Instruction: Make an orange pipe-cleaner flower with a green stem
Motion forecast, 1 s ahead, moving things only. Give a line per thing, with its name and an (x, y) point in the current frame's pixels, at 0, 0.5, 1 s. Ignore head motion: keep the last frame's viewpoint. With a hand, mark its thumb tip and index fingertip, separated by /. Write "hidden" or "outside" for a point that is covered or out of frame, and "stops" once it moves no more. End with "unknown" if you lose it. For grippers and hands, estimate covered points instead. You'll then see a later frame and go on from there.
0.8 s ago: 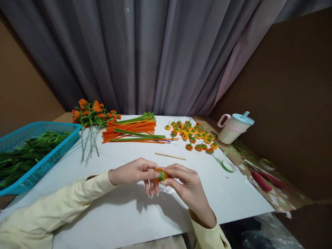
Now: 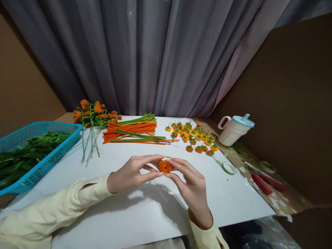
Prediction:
left hand: (160, 174)/(167, 158) (160, 174)/(170, 171) (157, 166)/(164, 153)
right hand: (169, 172)/(168, 163) (172, 175)/(163, 173) (166, 173)/(168, 159)

